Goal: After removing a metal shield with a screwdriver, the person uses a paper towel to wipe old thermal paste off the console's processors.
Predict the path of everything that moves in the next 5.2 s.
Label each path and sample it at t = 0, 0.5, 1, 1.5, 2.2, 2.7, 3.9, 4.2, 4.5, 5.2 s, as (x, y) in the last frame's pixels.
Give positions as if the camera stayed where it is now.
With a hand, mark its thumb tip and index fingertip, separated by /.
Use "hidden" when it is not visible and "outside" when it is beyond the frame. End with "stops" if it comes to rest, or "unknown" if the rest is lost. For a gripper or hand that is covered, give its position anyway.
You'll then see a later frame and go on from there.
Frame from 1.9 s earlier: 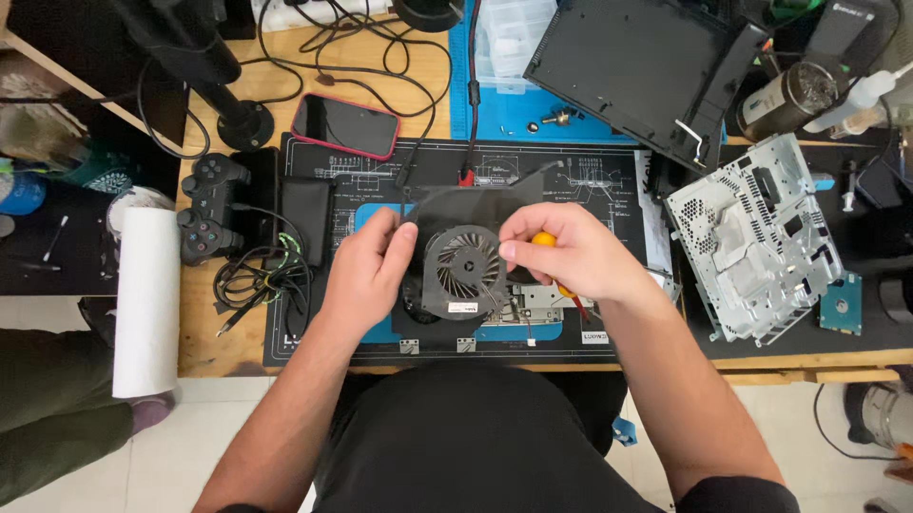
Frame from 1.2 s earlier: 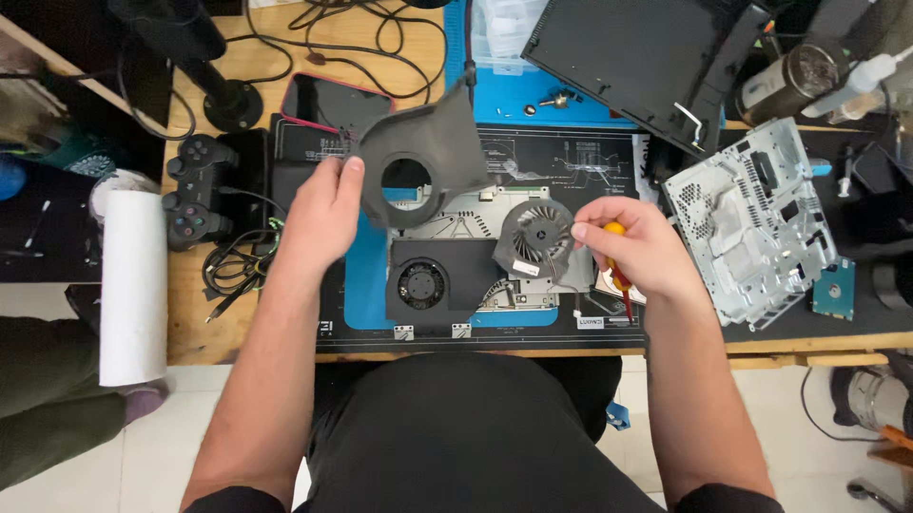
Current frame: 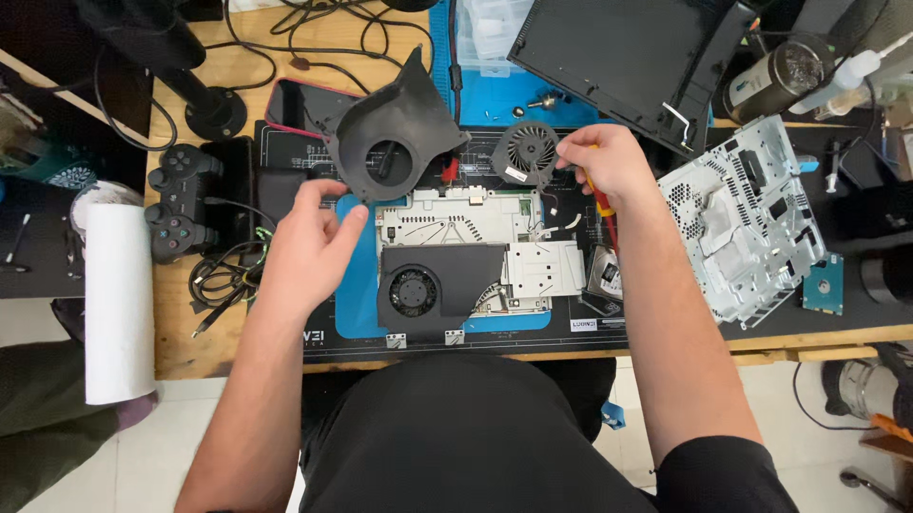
red and yellow screwdriver: (603, 200) (656, 248) (501, 335) (559, 324) (520, 308) (511, 315) (554, 340) (547, 347) (544, 347) (549, 307)
left hand: (357, 206)/(341, 190) (368, 266)/(383, 246) (436, 292)/(485, 268) (433, 292)/(479, 267) (421, 282)/(469, 260) (431, 284)/(475, 267) (418, 299)/(428, 282) (370, 271)/(379, 274) (363, 219)/(368, 233) (430, 268)/(425, 283)
right hand: (561, 148)/(560, 147) (619, 196)/(611, 183) (454, 330)/(455, 312) (461, 327)/(463, 325) (482, 294)/(474, 292) (468, 306)/(458, 305) (504, 342)/(499, 336) (502, 350)/(497, 342) (499, 352)/(494, 343) (532, 313)/(518, 285)

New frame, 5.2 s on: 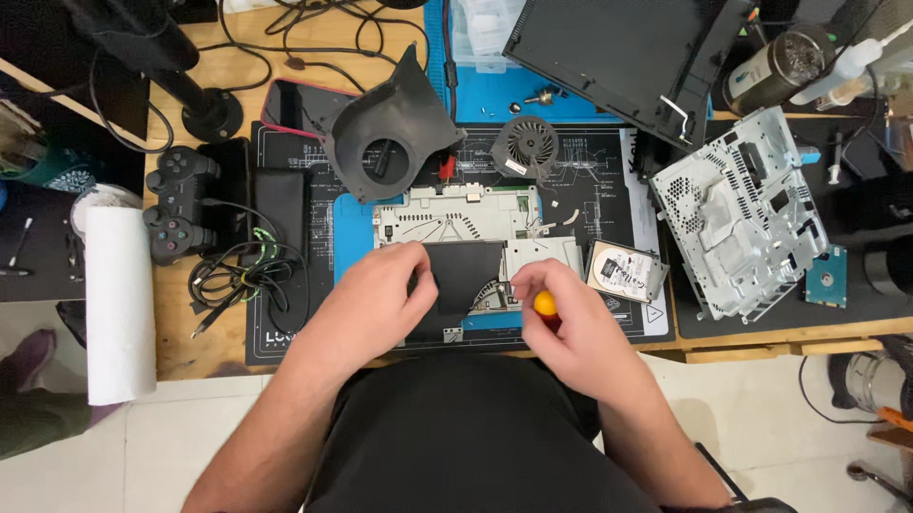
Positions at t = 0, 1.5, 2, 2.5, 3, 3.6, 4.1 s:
black plastic fan shroud: (391, 131) (391, 131) (391, 131) (391, 131) (391, 131) (391, 131) (373, 123)
red and yellow screwdriver: (546, 306) (533, 288) (536, 299) stops
left hand: (427, 270)/(422, 285) (445, 219)/(456, 239) (422, 206)/(446, 181) (426, 222)/(437, 179) (491, 160)/(494, 192) (487, 165)/(492, 157) (455, 149)/(461, 140)
right hand: (530, 313)/(515, 285) (500, 298)/(490, 273) (502, 311)/(493, 284) (502, 315)/(494, 290) stops

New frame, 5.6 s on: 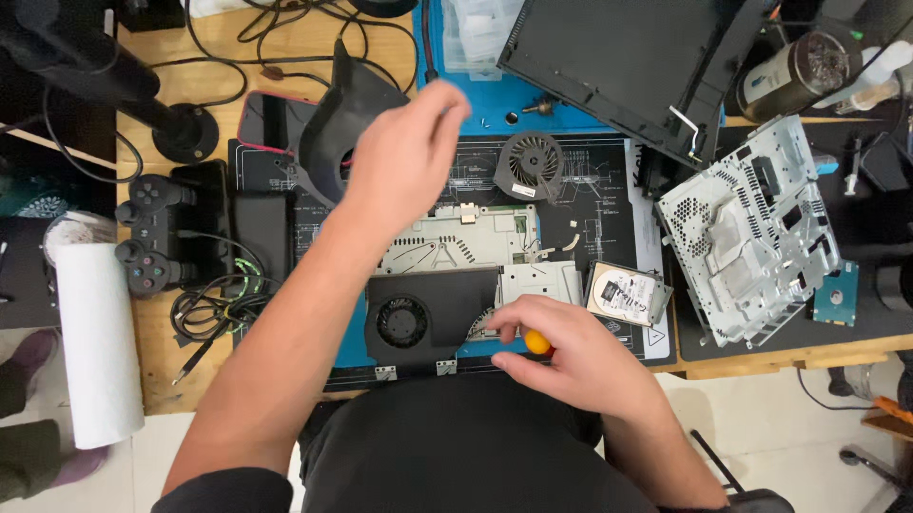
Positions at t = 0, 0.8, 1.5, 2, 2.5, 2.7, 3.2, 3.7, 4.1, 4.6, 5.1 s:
red and yellow screwdriver: (538, 342) (589, 318) (591, 358) (613, 359) (698, 387) (667, 378) (590, 292) (595, 265) (592, 265) (592, 248) (591, 240)
console motherboard assembly with metal shielding: (459, 282) (459, 282) (459, 282) (461, 283) (484, 286) (481, 272) (449, 291) stops
left hand: (456, 113)/(460, 122) (383, 302)/(380, 284) (472, 362)/(455, 277) (473, 337)/(464, 270) (466, 346)/(447, 266) (456, 345)/(426, 263) (460, 353)/(451, 283) (463, 348)/(454, 284) stops
right hand: (498, 357)/(491, 333) (596, 307)/(599, 291) (560, 342)/(573, 342) (590, 335)/(592, 332) (707, 350)/(704, 349) (661, 345)/(659, 344) (559, 288)/(551, 275) (522, 242)/(522, 243) (515, 240)/(525, 247) (516, 233)/(522, 238) (522, 233)/(523, 237)

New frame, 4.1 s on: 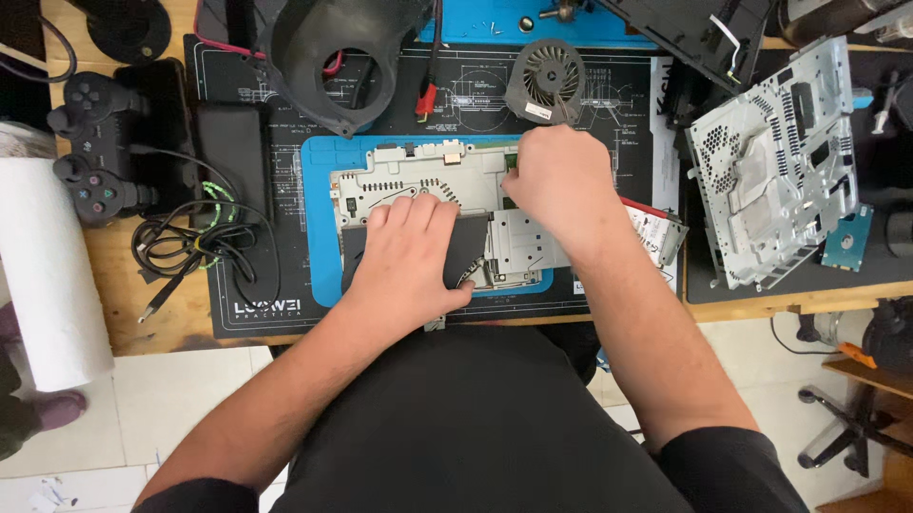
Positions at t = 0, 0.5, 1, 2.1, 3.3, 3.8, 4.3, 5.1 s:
red and yellow screwdriver: (606, 197) (606, 179) (603, 172) (599, 181) (597, 193) (600, 182) (598, 190) (597, 189)
right hand: (523, 168)/(533, 176) (522, 162)/(528, 167) (527, 163)/(528, 167) (514, 163)/(521, 157) (516, 179)/(517, 180) (512, 171)/(525, 177) stops

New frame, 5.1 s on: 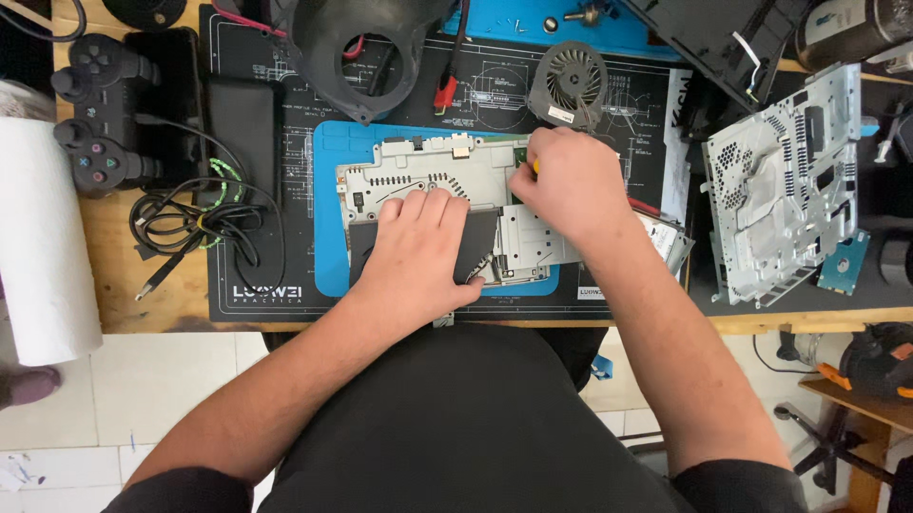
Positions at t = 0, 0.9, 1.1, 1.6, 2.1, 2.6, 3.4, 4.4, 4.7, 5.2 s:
red and yellow screwdriver: (611, 195) (615, 202) (615, 201) (591, 183) (635, 256) (619, 267) (651, 292) (665, 327) (577, 274) (591, 275)
console motherboard assembly with metal shielding: (454, 218) (455, 216) (454, 215) (455, 216) (457, 216) (458, 217) (468, 212) (415, 202) (378, 160) (461, 174)
left hand: (472, 280)/(462, 211) (490, 285)/(464, 198) (485, 273)/(466, 202) (485, 273)/(465, 211) (489, 285)/(467, 205) (477, 297)/(459, 209) (471, 297)/(452, 214) (435, 328)/(399, 184) (288, 217)/(316, 157) (392, 235)/(391, 170)
right hand: (531, 168)/(537, 172) (537, 176)/(542, 172) (534, 184)/(539, 180) (561, 170)/(567, 171) (601, 241)/(599, 235) (590, 245)/(608, 215) (601, 276)/(609, 220) (630, 328)/(595, 265) (535, 276)/(547, 204) (565, 219)/(570, 185)

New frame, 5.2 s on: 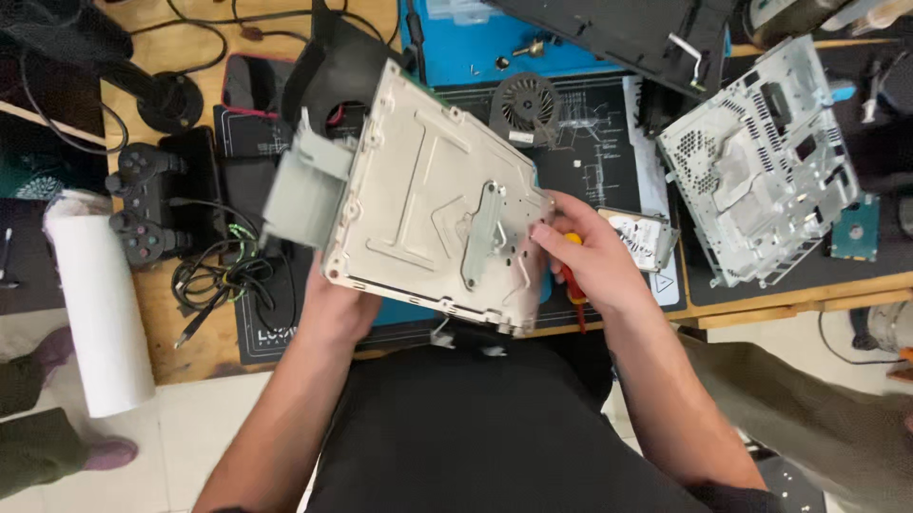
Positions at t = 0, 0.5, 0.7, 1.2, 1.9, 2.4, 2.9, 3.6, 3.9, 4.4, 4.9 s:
red and yellow screwdriver: (573, 278) (565, 238) (562, 231) (609, 236) (481, 186) (480, 173) (482, 195) (458, 214) hidden hidden hidden
console motherboard assembly with metal shielding: (432, 204) (448, 252) (448, 254) (440, 248) stops
left hand: (377, 265)/(372, 210) (364, 299)/(389, 267) (363, 307)/(397, 291) (364, 349)/(388, 345) (473, 223)/(482, 197) (466, 207)/(477, 207) (463, 218)/(464, 225) (469, 222)/(466, 222) (452, 221)/(459, 214) (468, 210)/(443, 212) (442, 221)/(447, 212)
right hand: (537, 229)/(540, 198) (528, 230)/(553, 199) (525, 225)/(548, 195) (556, 221)/(568, 228) (465, 190)/(460, 185) (467, 173)/(450, 123) (507, 211)/(490, 222) (436, 241)/(469, 195) (487, 231)/(477, 246) (474, 226)/(439, 218) (455, 195)/(462, 194)

